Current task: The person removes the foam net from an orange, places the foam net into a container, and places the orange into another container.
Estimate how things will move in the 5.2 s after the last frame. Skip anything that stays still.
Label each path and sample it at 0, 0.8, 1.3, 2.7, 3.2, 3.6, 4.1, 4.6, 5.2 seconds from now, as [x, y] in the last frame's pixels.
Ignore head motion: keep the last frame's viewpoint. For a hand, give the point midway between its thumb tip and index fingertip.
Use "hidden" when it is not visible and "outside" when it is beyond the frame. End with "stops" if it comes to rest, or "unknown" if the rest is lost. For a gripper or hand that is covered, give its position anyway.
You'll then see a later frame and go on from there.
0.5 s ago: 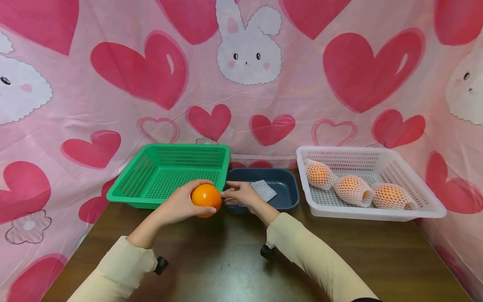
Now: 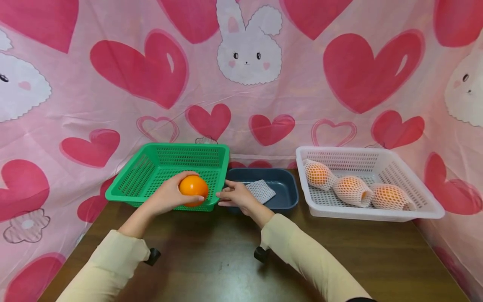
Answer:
orange: [193, 190] [180, 180] [169, 177] [149, 182] [148, 185] [149, 188] stops
left hand: [198, 188] [184, 176] [172, 173] [147, 180] [144, 184] stops

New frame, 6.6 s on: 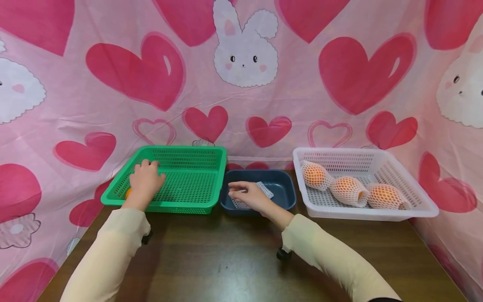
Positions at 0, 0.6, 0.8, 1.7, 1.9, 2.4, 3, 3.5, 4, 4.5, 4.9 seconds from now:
left hand: [158, 169] [175, 172] [180, 175] [205, 179] [209, 178] [224, 180] [241, 182] [254, 184] [272, 187] [287, 187] [297, 186]
right hand: [228, 190] [241, 195] [245, 196] [268, 189] [275, 188] [296, 182] [321, 183] [332, 181] [341, 179] [348, 178] [350, 178]

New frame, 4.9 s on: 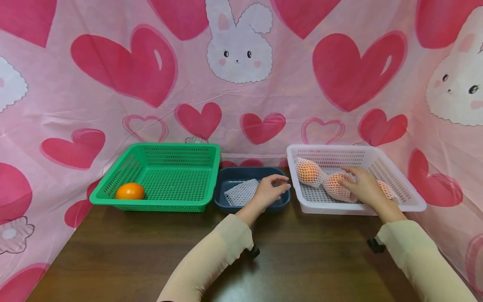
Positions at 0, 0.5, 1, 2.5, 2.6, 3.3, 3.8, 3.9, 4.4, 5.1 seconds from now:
orange: [339, 185] [339, 185] [338, 185] [341, 184] [342, 184] [341, 181] [336, 179] [334, 178] [328, 178] [318, 182]
white foam net: [340, 188] [340, 188] [339, 187] [343, 186] [343, 186] [344, 182] [339, 179] [338, 179] [332, 177] [326, 183]
right hand: [342, 175] [340, 178] [338, 182] [342, 184] [342, 184] [341, 181] [335, 179] [334, 179] [327, 178] [314, 182]

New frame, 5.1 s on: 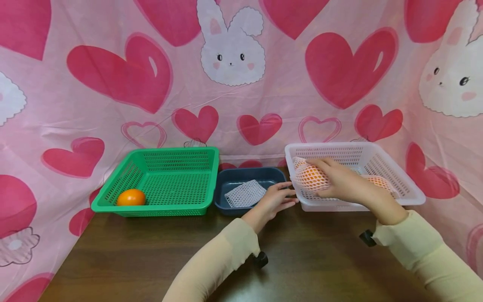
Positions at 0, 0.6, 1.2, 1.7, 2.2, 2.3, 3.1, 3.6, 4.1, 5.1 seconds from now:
orange: [314, 180] [300, 187] [286, 200] [278, 214] [266, 226] [265, 229] [260, 236] [260, 234] [258, 232] [254, 234]
white foam net: [312, 181] [298, 188] [284, 201] [276, 216] [265, 228] [264, 231] [260, 238] [262, 236] [260, 234] [258, 235]
left hand: [296, 187] [282, 194] [267, 203] [256, 213] [247, 217] [247, 218] [253, 233] [252, 233] [252, 232] [263, 231]
right hand: [312, 180] [298, 190] [285, 204] [277, 220] [266, 232] [264, 234] [261, 242] [270, 236] [271, 235] [265, 235]

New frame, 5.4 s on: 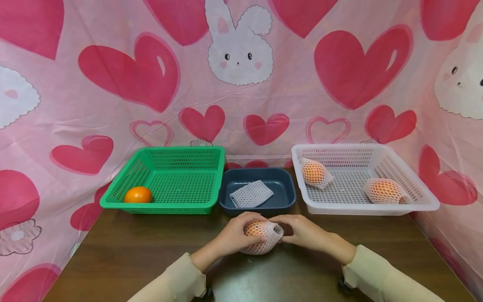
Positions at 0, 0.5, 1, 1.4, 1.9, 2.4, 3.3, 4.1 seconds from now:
white foam net: [263, 237] [261, 238] [259, 238] [258, 237] [256, 236] [255, 239] [253, 237] [250, 237]
left hand: [267, 232] [266, 236] [263, 233] [258, 227] [257, 225] [261, 227] [255, 226] [254, 228]
right hand: [273, 234] [273, 233] [272, 235] [273, 232] [266, 228] [263, 232] [262, 232] [257, 231]

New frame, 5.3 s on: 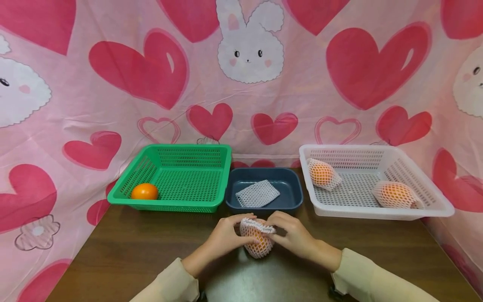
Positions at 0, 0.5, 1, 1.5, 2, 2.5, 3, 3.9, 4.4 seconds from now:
white foam net: [257, 237] [257, 238] [257, 237] [258, 231] [257, 230] [257, 231] [256, 226] [257, 220] [258, 208]
right hand: [263, 232] [263, 237] [264, 230] [264, 235] [264, 235] [266, 229] [261, 229] [263, 221] [264, 207]

